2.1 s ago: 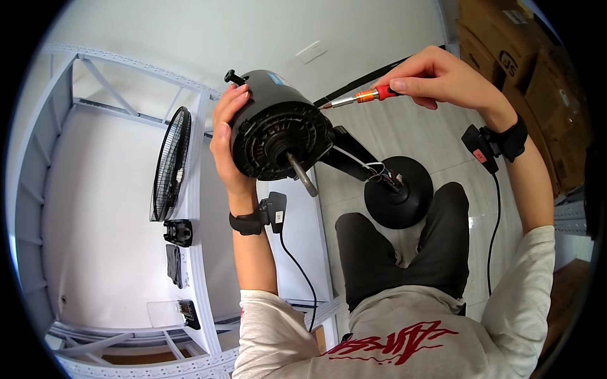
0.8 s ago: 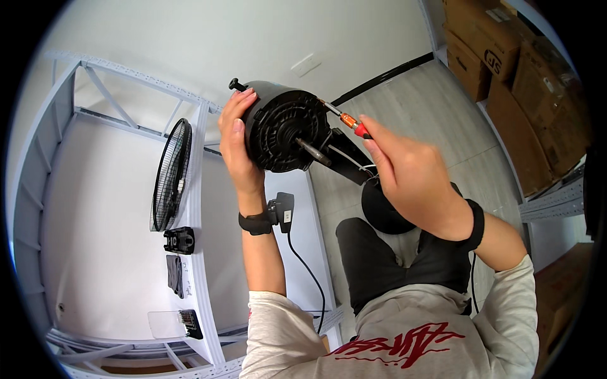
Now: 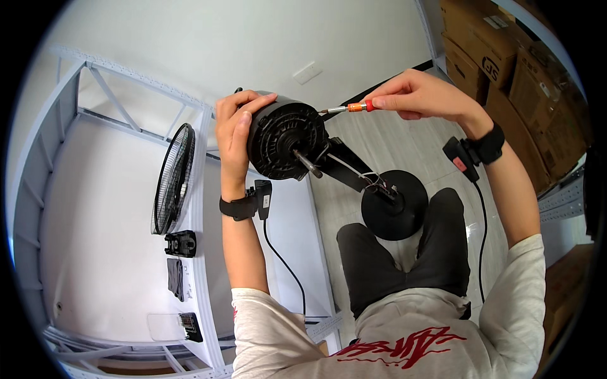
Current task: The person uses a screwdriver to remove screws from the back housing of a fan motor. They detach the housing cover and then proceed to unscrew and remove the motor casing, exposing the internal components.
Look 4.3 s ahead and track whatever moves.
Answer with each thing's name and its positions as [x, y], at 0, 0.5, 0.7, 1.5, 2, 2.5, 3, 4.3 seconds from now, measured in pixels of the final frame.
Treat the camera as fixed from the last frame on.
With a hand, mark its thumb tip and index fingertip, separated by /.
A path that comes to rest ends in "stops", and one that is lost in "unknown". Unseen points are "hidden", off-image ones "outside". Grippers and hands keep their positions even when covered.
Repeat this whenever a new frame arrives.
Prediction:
red and black screwdriver: [366, 106] [361, 99] [357, 111] [342, 140] [333, 138] [331, 135] [352, 144] [340, 199]
left hand: [245, 114]/[268, 99] [240, 120]/[268, 105] [240, 122]/[264, 105] [247, 119]/[264, 102] [249, 116]/[264, 100] [248, 114]/[264, 98] [248, 113]/[266, 100] [256, 104]/[277, 96]
right hand: [373, 104]/[365, 110] [367, 96]/[364, 105] [366, 110]/[361, 112] [347, 158]/[351, 132] [335, 164]/[345, 131] [338, 162]/[344, 129] [356, 165]/[362, 137] [349, 215]/[347, 194]

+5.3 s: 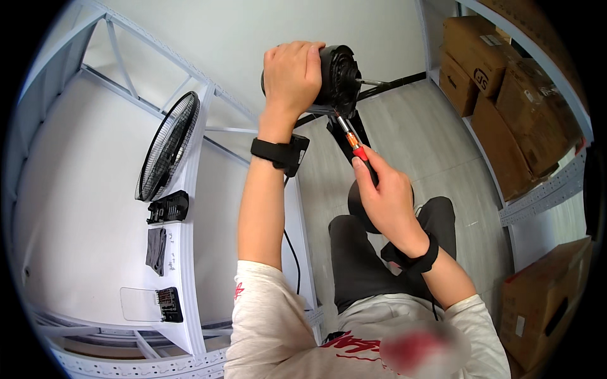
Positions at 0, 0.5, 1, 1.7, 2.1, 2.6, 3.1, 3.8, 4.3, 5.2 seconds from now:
red and black screwdriver: [358, 150] [352, 151] [356, 149] [358, 150] [357, 153] [359, 152] [360, 150] [359, 149] [373, 134] [370, 122]
left hand: [312, 48]/[323, 47] [318, 49]/[327, 53] [323, 47]/[326, 56] [315, 48]/[323, 53] [313, 48]/[324, 51] [313, 48]/[323, 50] [310, 50]/[320, 52] [309, 50]/[319, 51] [301, 51]/[313, 53] [298, 58]/[313, 58]
right hand: [359, 163]/[358, 151] [349, 162]/[351, 154] [350, 157]/[351, 152] [354, 159]/[354, 156] [353, 163]/[354, 158] [355, 161]/[355, 155] [357, 160]/[358, 151] [356, 158]/[354, 163] [374, 138]/[367, 148] [375, 122]/[373, 136]

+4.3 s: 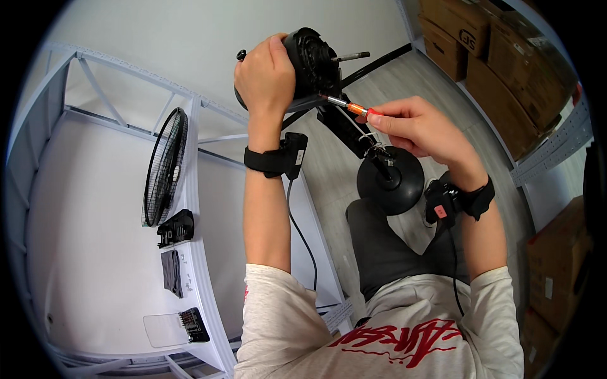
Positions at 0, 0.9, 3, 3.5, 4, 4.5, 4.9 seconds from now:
red and black screwdriver: [366, 113] [361, 101] [367, 105] [363, 97] stops
black pedestal fan motor head: [300, 68] [298, 72] [302, 71] [303, 74] [306, 73] [309, 76] [311, 76]
left hand: [271, 41]/[286, 41] [270, 49]/[287, 46] [274, 49]/[288, 47] [274, 53]/[287, 48] [276, 53]/[289, 48] [279, 55]/[292, 49] [282, 57]/[293, 50]
right hand: [369, 117]/[364, 130] [367, 100]/[368, 116] [375, 99]/[368, 119] [370, 91]/[367, 112] [373, 88]/[365, 105] stops

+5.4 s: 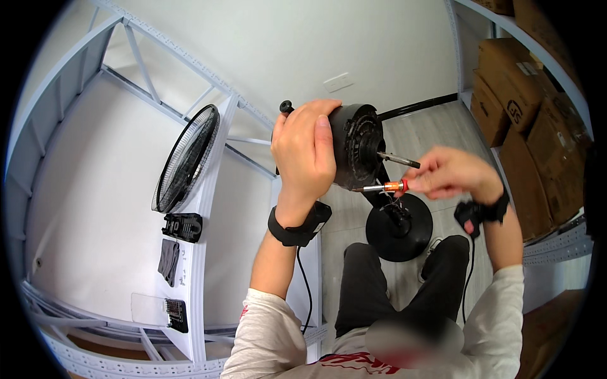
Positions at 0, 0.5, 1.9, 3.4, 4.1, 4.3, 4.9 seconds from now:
red and black screwdriver: [399, 186] [387, 222] [397, 178] [387, 170] [402, 211] [393, 208] [389, 220]
left hand: [321, 117]/[336, 108] [332, 107]/[344, 101] [318, 111]/[332, 104] [327, 122]/[340, 110] [325, 108]/[338, 101] [323, 107]/[338, 100] [332, 102]/[344, 96]
right hand: [408, 186]/[397, 195] [385, 232]/[381, 220] [404, 174]/[394, 193] [392, 164]/[392, 184] [407, 218]/[394, 214] [392, 218]/[384, 203] [389, 231]/[393, 209]

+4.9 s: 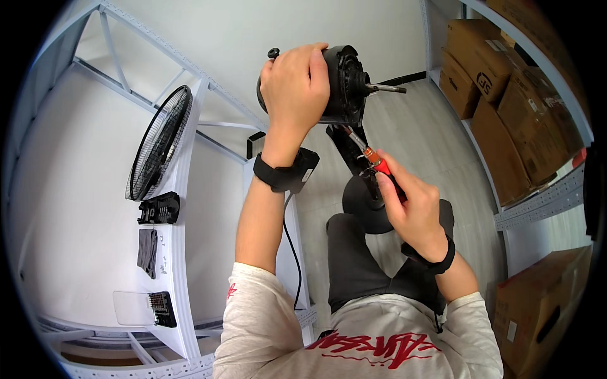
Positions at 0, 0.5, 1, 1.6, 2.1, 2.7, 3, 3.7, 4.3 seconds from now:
red and black screwdriver: [378, 164] [378, 158] [382, 158] [382, 158] [385, 156] [389, 153] [389, 153] [397, 121] [385, 107]
left hand: [316, 54]/[325, 52] [317, 51]/[327, 49] [319, 51]/[327, 48] [319, 51]/[328, 48] [330, 48]/[333, 48] [333, 45]/[333, 49] [337, 45]/[335, 53] [315, 48]/[324, 48] [314, 52]/[327, 51]
right hand: [380, 176]/[381, 152] [379, 173]/[382, 151] [384, 171]/[386, 151] [384, 170]/[387, 150] [384, 173]/[396, 154] [386, 165]/[397, 159] [384, 166]/[395, 158] [401, 123]/[396, 135] [391, 107]/[386, 120]

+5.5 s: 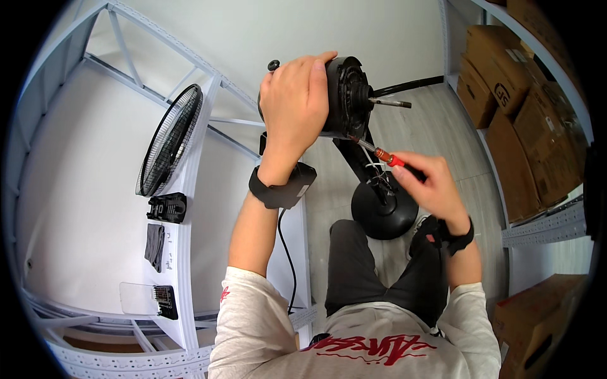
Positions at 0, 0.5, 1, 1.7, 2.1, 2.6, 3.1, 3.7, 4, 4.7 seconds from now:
red and black screwdriver: [391, 159] [386, 176] [388, 178] [396, 135] [391, 122] [390, 115] [387, 123] [389, 155] [382, 174] [385, 176]
left hand: [315, 64]/[331, 60] [324, 65]/[337, 59] [333, 61]/[339, 58] [315, 66]/[328, 65] [312, 66]/[328, 64] [316, 66]/[329, 64] [325, 73]/[334, 63] [322, 143]/[332, 63] [332, 138]/[335, 61] [341, 130]/[339, 60]
right hand: [394, 171]/[388, 159] [386, 185]/[387, 169] [383, 190]/[391, 182] [401, 137]/[393, 149] [398, 122]/[394, 134] [397, 113]/[395, 125] [394, 123]/[390, 133] [393, 164]/[385, 161] [386, 183]/[384, 170] [386, 186]/[385, 174]

